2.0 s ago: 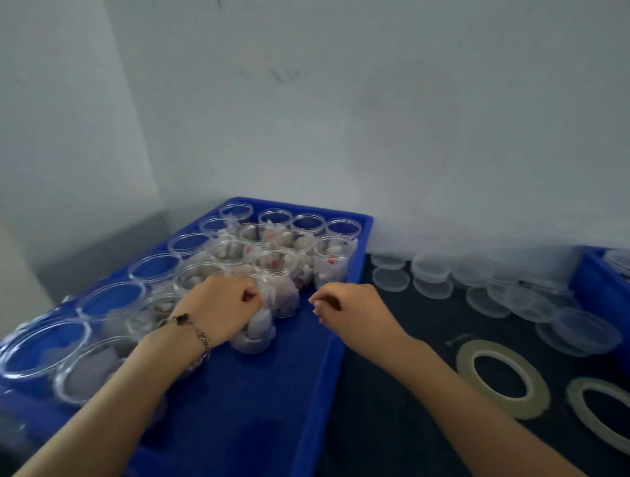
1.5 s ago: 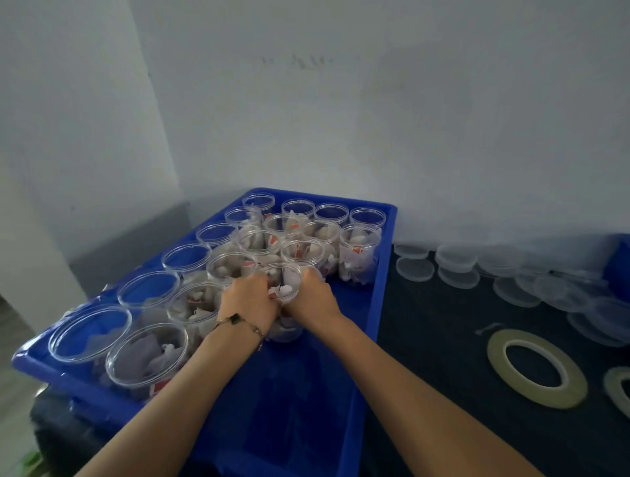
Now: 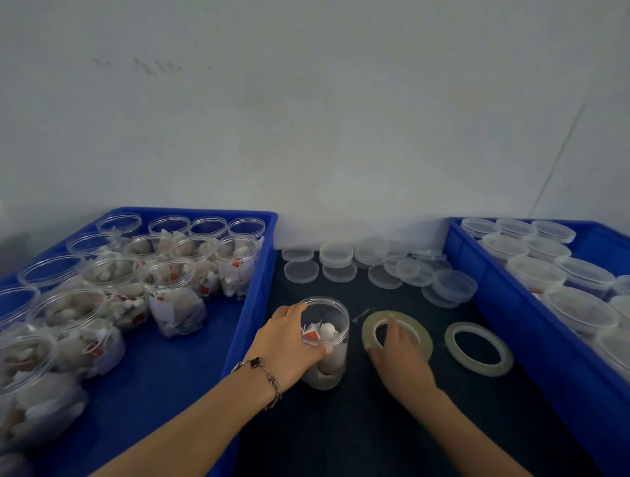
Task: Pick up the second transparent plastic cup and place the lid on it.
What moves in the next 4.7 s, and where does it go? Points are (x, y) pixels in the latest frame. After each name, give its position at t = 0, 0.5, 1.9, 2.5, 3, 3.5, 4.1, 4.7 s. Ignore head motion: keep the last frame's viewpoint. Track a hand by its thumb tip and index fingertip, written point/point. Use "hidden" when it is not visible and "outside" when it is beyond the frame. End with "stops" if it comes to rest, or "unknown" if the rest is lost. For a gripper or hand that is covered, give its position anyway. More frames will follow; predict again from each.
clear plastic cup with tea bags: (325, 344) (322, 345) (321, 344) (321, 344) (323, 344) (317, 333) (314, 347) (309, 350)
translucent round lid: hidden hidden hidden hidden (412, 268) (406, 253) (326, 303) (315, 292)
wide yellowish tape roll: (397, 337) (389, 350) (395, 408) (383, 413) stops
left hand: (334, 342)/(311, 294) (328, 321)/(319, 278) (322, 420)/(308, 419) (314, 381)/(298, 380) (338, 364)/(295, 297) (337, 344)/(304, 305) (345, 340)/(308, 291) (331, 328)/(310, 288)
right hand: (366, 345)/(389, 318) (377, 361)/(394, 367) outside/(389, 457) (382, 351)/(390, 360) (406, 286)/(405, 275) (399, 261)/(404, 262) (323, 279)/(316, 266) (313, 293)/(291, 261)

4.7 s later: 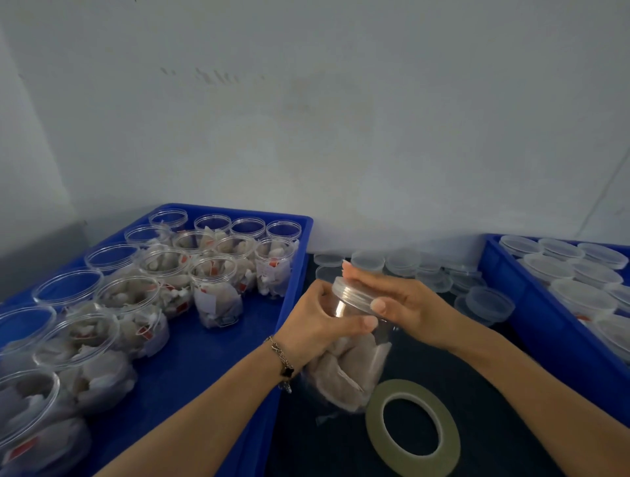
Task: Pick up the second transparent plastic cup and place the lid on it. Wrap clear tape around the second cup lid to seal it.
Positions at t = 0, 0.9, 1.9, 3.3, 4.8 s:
clear plastic cup with tea bags: (350, 352) (339, 360) (343, 361) (340, 356) (338, 354)
translucent round lid: (362, 297) (348, 306) (341, 320) stops
wide yellowish tape roll: (412, 429) (412, 429) (405, 374) (428, 356) (391, 343)
left hand: (375, 333)/(351, 293) (373, 347)/(331, 264) (378, 355)/(377, 320) (337, 359)/(329, 367) (333, 342)/(320, 343)
right hand: (363, 297)/(339, 265) (334, 295)/(313, 277) (395, 370)/(410, 334) (381, 354)/(373, 330) (379, 352)/(374, 345)

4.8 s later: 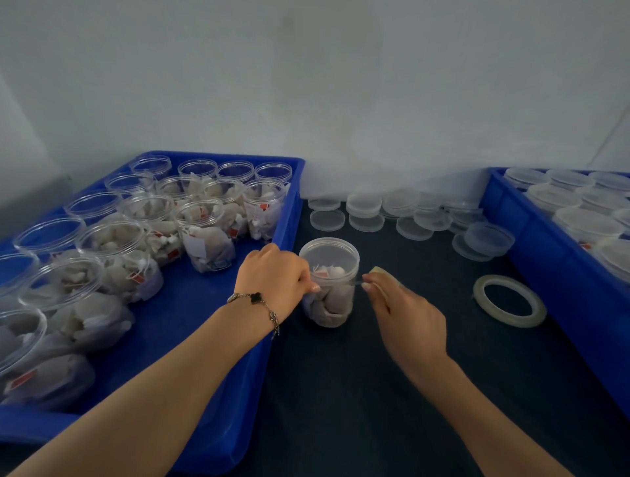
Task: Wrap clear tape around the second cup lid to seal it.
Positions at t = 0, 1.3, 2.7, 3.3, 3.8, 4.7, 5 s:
clear plastic cup with tea bags: (329, 287) (330, 279) (335, 277) (337, 271) (333, 264) (335, 265) (343, 248)
translucent round lid: (329, 259) (333, 233) (344, 211) (342, 214) (335, 201) (350, 206) (351, 187)
wide yellowish tape roll: (384, 277) (401, 254) hidden (463, 266) (398, 207) (386, 243) (407, 241)
left hand: (323, 276)/(310, 278) (359, 266)/(311, 187) (327, 201)/(344, 215) (376, 251)/(333, 221) (355, 225)/(333, 224) (354, 238)/(338, 222) (334, 213)/(340, 208)
right hand: (370, 284)/(366, 279) (378, 259)/(384, 224) (383, 231)/(390, 200) (377, 234)/(383, 197) (429, 241)/(419, 220) (360, 242)/(367, 193) (380, 215)/(379, 201)

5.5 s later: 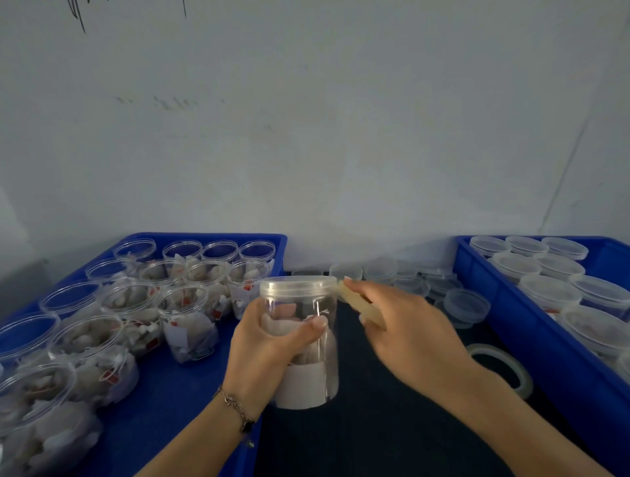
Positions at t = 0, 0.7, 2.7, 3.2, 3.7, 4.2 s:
clear plastic cup with tea bags: (300, 346) (328, 365) hidden (337, 375) (295, 375) (299, 376)
translucent round lid: (299, 287) (331, 290) hidden (325, 312) (294, 305) (297, 308)
wide yellowish tape roll: (362, 304) (359, 275) hidden (357, 291) (379, 374) (396, 368)
left hand: (325, 335)/(296, 298) (336, 367)/(329, 317) unknown
right hand: (358, 321)/(337, 274) (386, 293)/(358, 280) (367, 305)/(368, 287) (369, 312)/(363, 280) (358, 357)/(336, 280) (355, 318)/(335, 326)

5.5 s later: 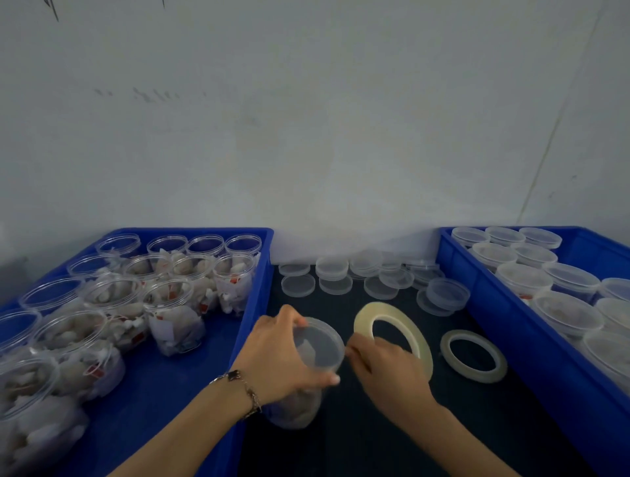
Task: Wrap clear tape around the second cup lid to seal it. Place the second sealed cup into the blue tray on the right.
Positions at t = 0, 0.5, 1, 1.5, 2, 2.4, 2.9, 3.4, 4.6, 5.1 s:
clear plastic cup with tea bags: (299, 384) (305, 395) (306, 398) (309, 411) (307, 411) (304, 414) (299, 407) (392, 315) (570, 263) (570, 264)
translucent round lid: (314, 346) (313, 358) (315, 359) (320, 372) (319, 372) (319, 375) (305, 366) (402, 275) (572, 251) (572, 255)
wide yellowish tape roll: (393, 341) (371, 345) (363, 325) (383, 349) (369, 351) stops
left hand: (340, 382)/(310, 312) (337, 378)/(320, 330) (336, 378)/(322, 333) (339, 396)/(330, 344) (340, 400)/(331, 342) (339, 412)/(331, 330) (309, 422)/(304, 309) (403, 319)/(380, 277) (570, 263)/(564, 254) (439, 280)/(425, 278)
right hand: (345, 342)/(346, 344) (333, 362)/(349, 374) (334, 345)/(345, 357) (342, 358)/(341, 343) (340, 360)/(336, 333) (327, 374)/(314, 354) (318, 391)/(319, 342) (393, 320)/(403, 266) (566, 258)/(576, 257) (576, 259)/(577, 258)

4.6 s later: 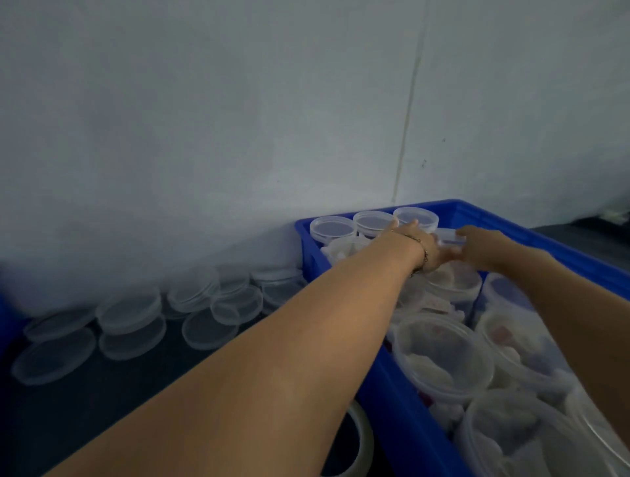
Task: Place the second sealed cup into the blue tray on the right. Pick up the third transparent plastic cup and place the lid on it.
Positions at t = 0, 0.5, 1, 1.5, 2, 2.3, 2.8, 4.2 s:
translucent round lid: (54, 356) (54, 356) (54, 356) (54, 356) (54, 356) (54, 356) (54, 356) (52, 425)
left hand: (446, 255)/(440, 241) (251, 330)/(247, 318) outside outside outside unknown
right hand: (443, 244)/(455, 241) (453, 249)/(454, 245) (113, 312)/(100, 313) outside unknown

